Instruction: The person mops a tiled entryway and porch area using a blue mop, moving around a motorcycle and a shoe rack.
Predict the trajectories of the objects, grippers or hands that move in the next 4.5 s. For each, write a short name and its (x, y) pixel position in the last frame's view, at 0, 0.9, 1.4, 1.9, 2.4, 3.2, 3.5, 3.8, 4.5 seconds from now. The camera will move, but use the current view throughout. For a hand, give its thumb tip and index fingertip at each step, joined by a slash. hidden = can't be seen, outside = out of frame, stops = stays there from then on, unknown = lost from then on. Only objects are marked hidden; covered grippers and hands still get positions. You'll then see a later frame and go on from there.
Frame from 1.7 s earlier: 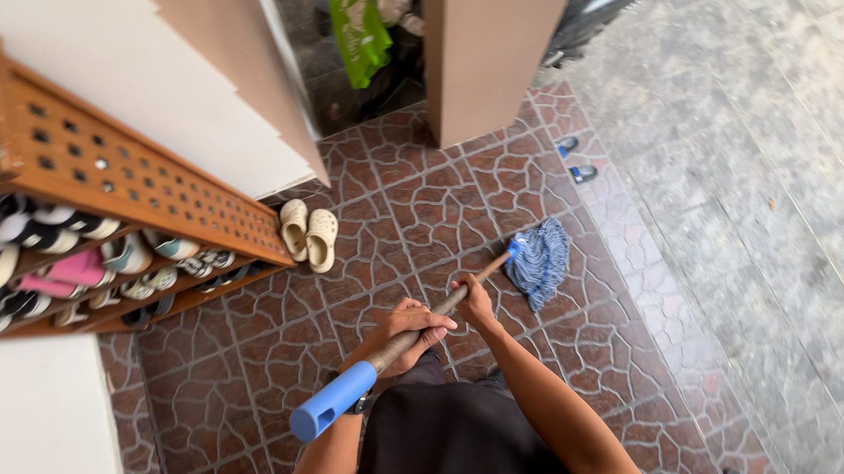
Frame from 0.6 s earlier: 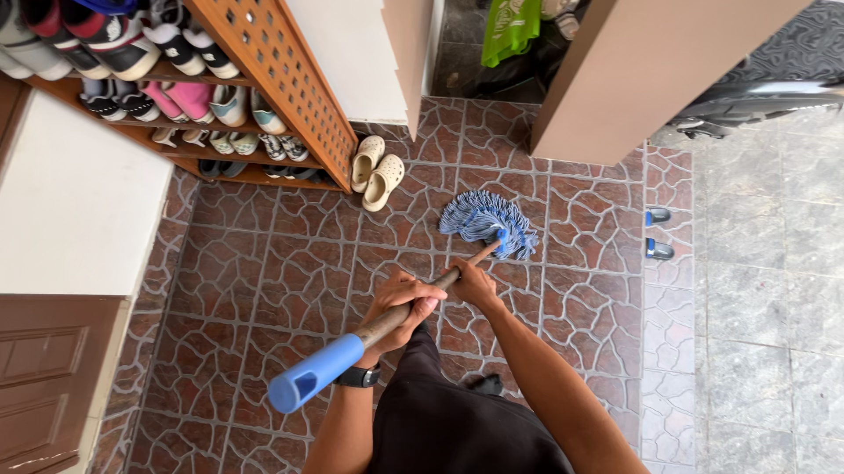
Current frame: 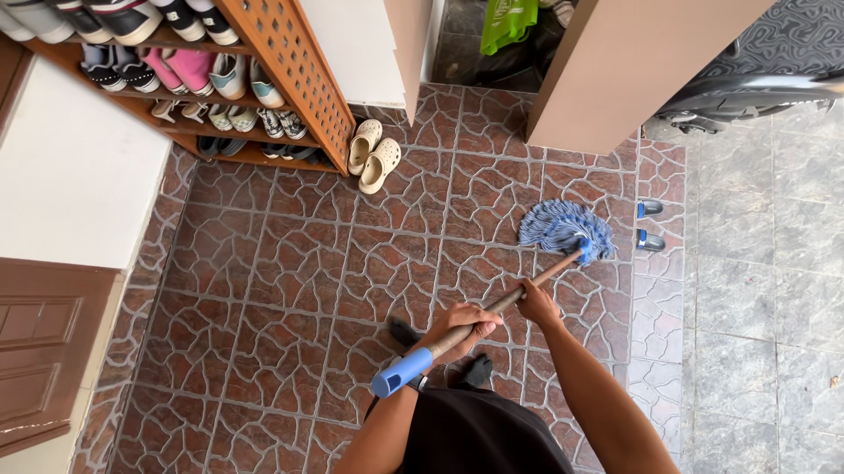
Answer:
blue string mop with wooden handle: (508, 300) (369, 283) (326, 294) (394, 281) (475, 274) (502, 251) (446, 218) (392, 199) (398, 202)
left hand: (492, 327)/(498, 326) (343, 316)/(350, 309) (308, 338)/(315, 324) (396, 315)/(396, 298) (479, 306)/(483, 293) (496, 263)/(501, 263) (434, 221)/(439, 221) (385, 204)/(391, 202) (390, 194)/(393, 183)
right hand: (509, 294)/(513, 280) (379, 285)/(382, 261) (344, 295)/(342, 286) (402, 283)/(399, 274) (476, 272)/(475, 261) (498, 247)/(509, 245) (446, 223)/(456, 219) (396, 214)/(401, 202) (403, 222)/(401, 212)

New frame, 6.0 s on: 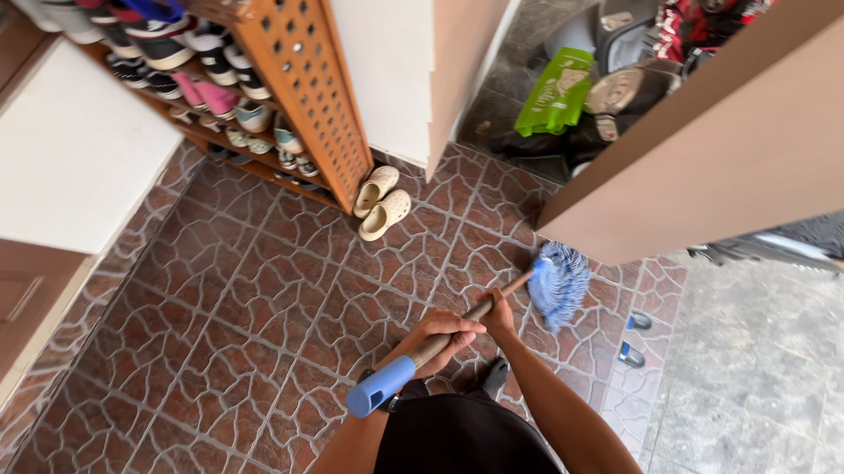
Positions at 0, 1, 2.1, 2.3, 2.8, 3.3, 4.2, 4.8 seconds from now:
blue string mop with wooden handle: (477, 311) (433, 291) (380, 313) (366, 333) (436, 384) (492, 427) (306, 387) (283, 429)
left hand: (472, 337)/(482, 333) (429, 321)/(432, 317) (367, 363)/(376, 356) (359, 399)/(370, 393) (431, 456)/(438, 452) outside (257, 460)/(268, 454) outside
right hand: (473, 306)/(481, 293) (440, 279)/(437, 273) (387, 302)/(388, 294) (372, 318)/(376, 314) (447, 357)/(442, 351) (501, 403)/(503, 392) (331, 357)/(332, 347) (312, 404)/(312, 391)

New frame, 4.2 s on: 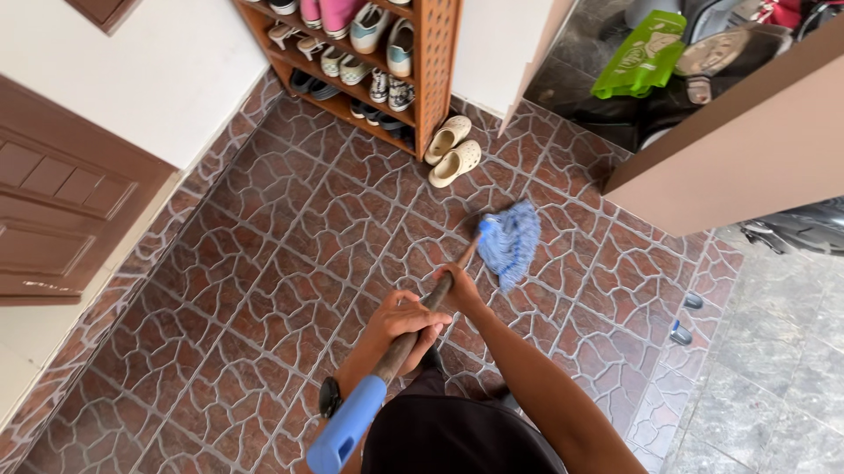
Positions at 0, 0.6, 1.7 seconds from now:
blue string mop with wooden handle: (439, 291) (431, 319) (539, 390)
left hand: (440, 326)/(450, 322) (434, 363)/(444, 340) (531, 423)/(540, 426)
right hand: (436, 280)/(438, 270) (428, 316)/(427, 305) (536, 370)/(542, 363)

